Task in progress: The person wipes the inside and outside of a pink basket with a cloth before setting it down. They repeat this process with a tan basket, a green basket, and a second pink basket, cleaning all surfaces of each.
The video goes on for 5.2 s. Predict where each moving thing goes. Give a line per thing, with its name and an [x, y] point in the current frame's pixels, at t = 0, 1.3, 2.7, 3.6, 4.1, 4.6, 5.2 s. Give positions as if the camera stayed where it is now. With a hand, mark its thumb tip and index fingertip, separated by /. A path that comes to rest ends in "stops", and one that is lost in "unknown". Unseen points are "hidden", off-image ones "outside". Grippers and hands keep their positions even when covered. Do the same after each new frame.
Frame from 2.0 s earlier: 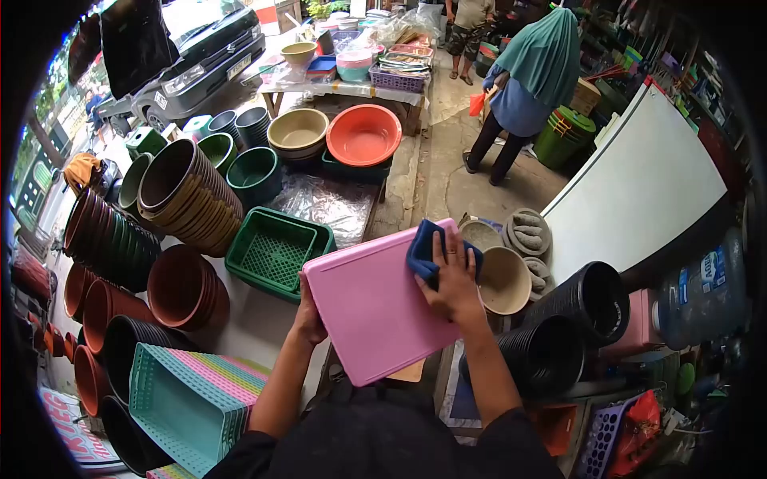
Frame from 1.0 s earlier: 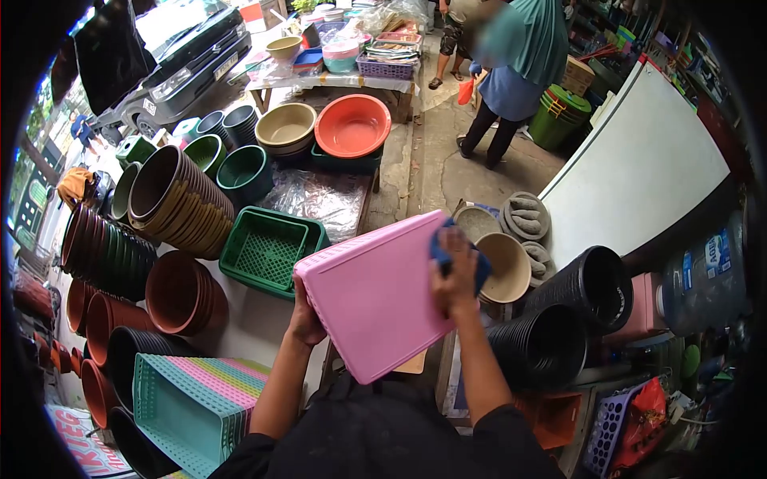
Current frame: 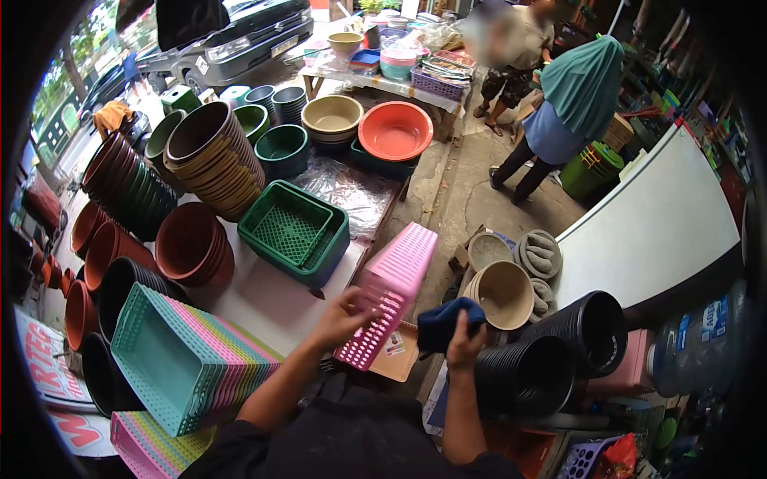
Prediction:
pink plastic basket: [387, 293] [279, 315] [276, 308] [275, 316] stops
blue cloth: [448, 325] [341, 338] [320, 325] [399, 371] [405, 374] [412, 340] [404, 312]
colorful paper label: [393, 344] [393, 344] [393, 344] [393, 344] [387, 337] [376, 337] [387, 332]
left hand: [376, 314]/[374, 302] [311, 368]/[314, 348] [300, 344]/[303, 330] [379, 345]/[380, 336] [388, 340]/[387, 333] [373, 338]/[376, 336] [380, 316]/[396, 321]
right hand: [461, 311]/[463, 301] [325, 318]/[333, 311] [315, 308]/[318, 308] [398, 370]/[402, 370] [405, 375]/[406, 373] [404, 346]/[412, 339] [389, 327]/[402, 308]

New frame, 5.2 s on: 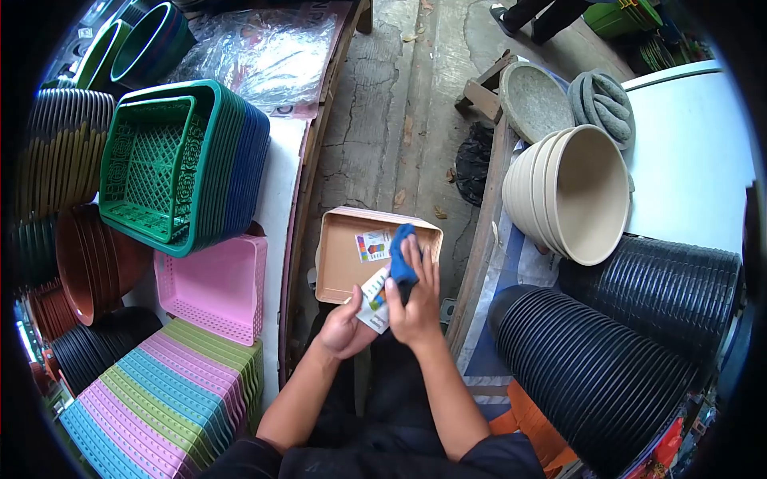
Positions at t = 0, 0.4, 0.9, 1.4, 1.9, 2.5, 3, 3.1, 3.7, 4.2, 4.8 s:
blue cloth: [403, 257] [372, 336] [395, 307] [338, 313] [339, 297] [414, 315] [418, 333] [420, 329] [416, 275] [382, 299] [387, 293]
colorful paper label: [376, 299] [378, 272] [369, 317] [251, 291] [209, 275] stops
colorful paper label: [374, 245] [374, 245] [374, 245] [374, 245] [374, 245] [374, 245] [381, 244] [383, 252] [381, 291] [374, 267] [355, 271]
left hand: [352, 280]/[389, 271] [344, 267]/[378, 266] [393, 300]/[394, 283] [239, 297]/[234, 297] [209, 289]/[200, 293] [354, 277]/[351, 262] [373, 249]/[370, 237] [372, 257]/[372, 248] [380, 285]/[410, 288] [336, 271]/[376, 259] [353, 272]/[378, 264]
right hand: [378, 298]/[397, 250] [363, 375]/[359, 327] [393, 328]/[393, 294] [363, 303]/[340, 297] [350, 282]/[339, 280] [433, 306]/[417, 302] [437, 329]/[426, 324] [439, 326]/[427, 321] [385, 318]/[400, 268] [351, 337]/[357, 296] [400, 316]/[384, 289]

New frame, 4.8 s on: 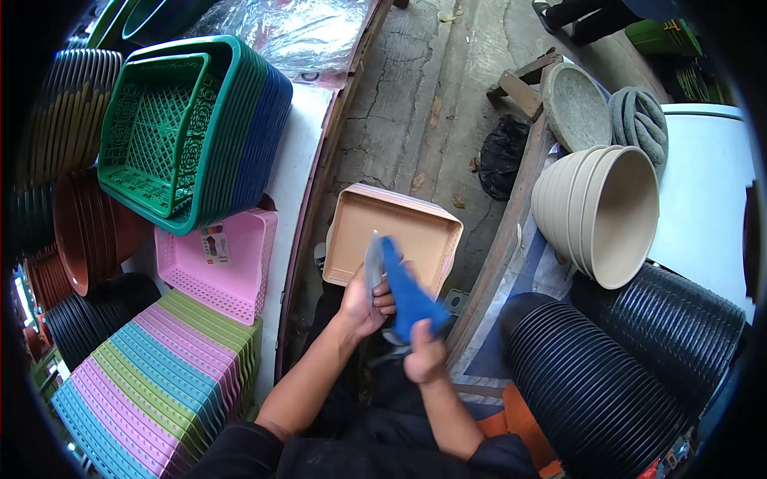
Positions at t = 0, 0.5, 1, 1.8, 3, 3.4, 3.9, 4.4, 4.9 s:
blue cloth: [409, 295] [370, 311] [370, 287] [354, 279] [438, 283] [441, 279] [454, 298] [654, 460] hidden
tan plastic basket: [391, 243] [391, 243] [391, 243] [391, 243] [389, 249] [390, 248] [400, 260] [367, 348] [511, 306]
colorful paper label: [374, 263] [337, 252] [220, 279] [214, 254] stops
left hand: [371, 263]/[399, 258] [341, 265]/[340, 259] [219, 286]/[208, 281] [256, 284]/[246, 266] [340, 243]/[321, 229] [343, 248]/[325, 231] [334, 262]/[326, 237] [325, 472]/outside outside
right hand: [421, 322]/[405, 289] [372, 327]/[365, 304] [385, 288]/[376, 279] [371, 271]/[360, 267] [449, 266]/[452, 273] [453, 263]/[452, 271] [475, 281]/[483, 285] outside/[676, 431] unknown

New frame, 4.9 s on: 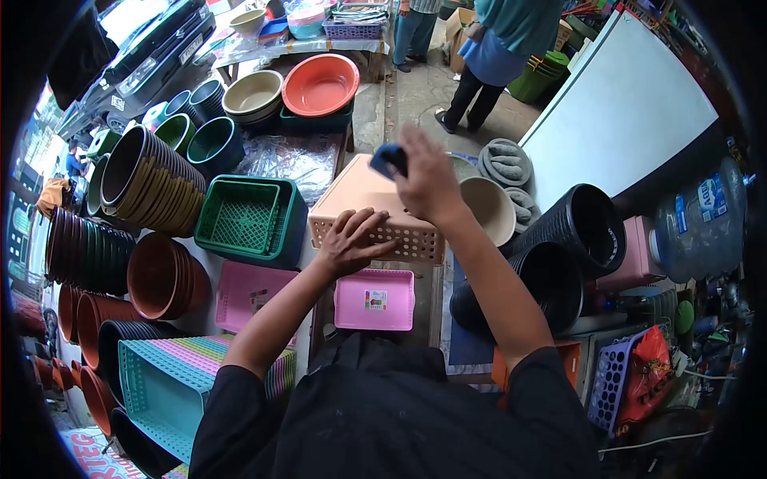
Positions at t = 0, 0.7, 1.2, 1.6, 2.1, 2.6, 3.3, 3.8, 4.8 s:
blue cloth: [391, 163] [458, 253] [360, 241] [351, 222] [372, 217] [417, 189] [402, 212] [403, 253] [325, 306]
tan plastic basket: [375, 210] [386, 246] [404, 262] [397, 259] [400, 259] [371, 245] [349, 234] [345, 222] [350, 219]
left hand: [374, 249]/[395, 243] [335, 260]/[314, 230] [334, 281]/[319, 241] [327, 287]/[309, 230] [323, 293]/[306, 227] [306, 297]/[283, 221] [294, 294]/[265, 222] [284, 281]/[258, 208] [279, 278]/[265, 232]
right hand: [392, 180]/[399, 151] [443, 266]/[450, 237] [347, 288]/[325, 244] [321, 257]/[315, 207] [345, 245]/[341, 198] [404, 192]/[429, 171] [394, 208]/[415, 185] [392, 248]/[396, 235] [304, 305]/[307, 311]

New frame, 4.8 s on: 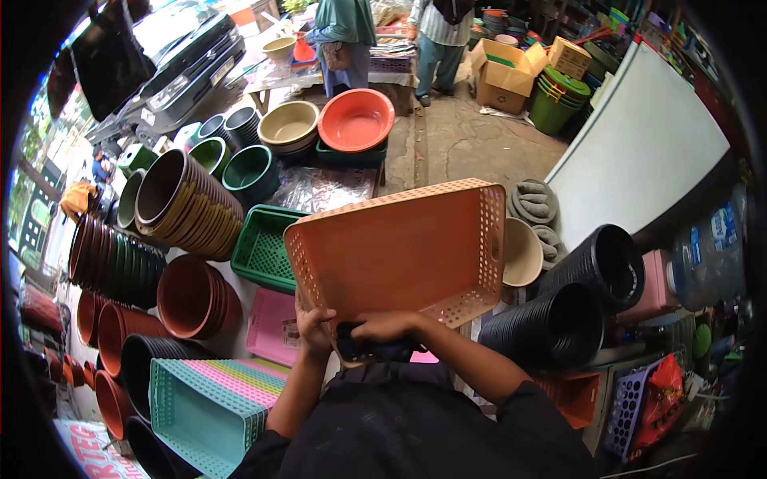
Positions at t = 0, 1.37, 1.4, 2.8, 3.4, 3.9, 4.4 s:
blue cloth: [372, 342] [395, 270] [414, 257] [349, 332] [349, 259] [325, 286] [346, 332]
tan plastic basket: [398, 263] [406, 265] [399, 261] [383, 254] [390, 280] [402, 284] [411, 288]
left hand: [331, 316]/[317, 272] [341, 294]/[325, 255] [337, 293]/[322, 255] [323, 288]/[314, 267] [339, 297]/[319, 271] [295, 301]/[331, 278] [331, 288]/[350, 283]
right hand: [352, 341]/[352, 346] [391, 304]/[375, 259] [402, 292]/[394, 246] [331, 310]/[324, 319] [370, 218]/[339, 224] [324, 319]/[311, 289] [357, 358]/[339, 342]

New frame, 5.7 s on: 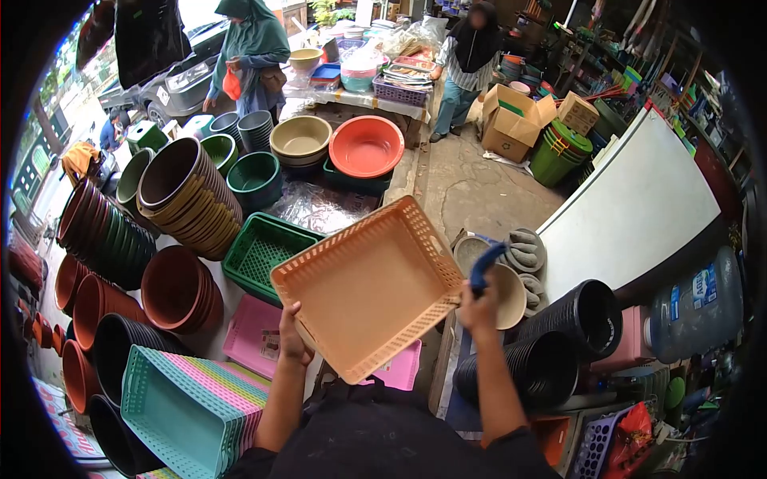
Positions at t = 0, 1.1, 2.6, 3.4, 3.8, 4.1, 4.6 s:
blue cloth: [484, 266] [443, 266] [434, 307] [421, 305] [400, 359] [439, 357] [483, 321]
tan plastic basket: [368, 287] [398, 311] [441, 328] [422, 327] [413, 307] [419, 304] [395, 329]
left hand: [296, 304]/[317, 292] [337, 301]/[338, 258] [363, 318]/[382, 323] [374, 314]/[387, 322] [359, 297]/[382, 295] [345, 303]/[370, 299] [319, 330]/[341, 329]
right hand: [464, 283]/[484, 265] [434, 289]/[425, 258] [426, 337]/[427, 297] [400, 339]/[411, 294] [384, 390]/[383, 361] [421, 384]/[435, 364] [491, 316]/[475, 308]

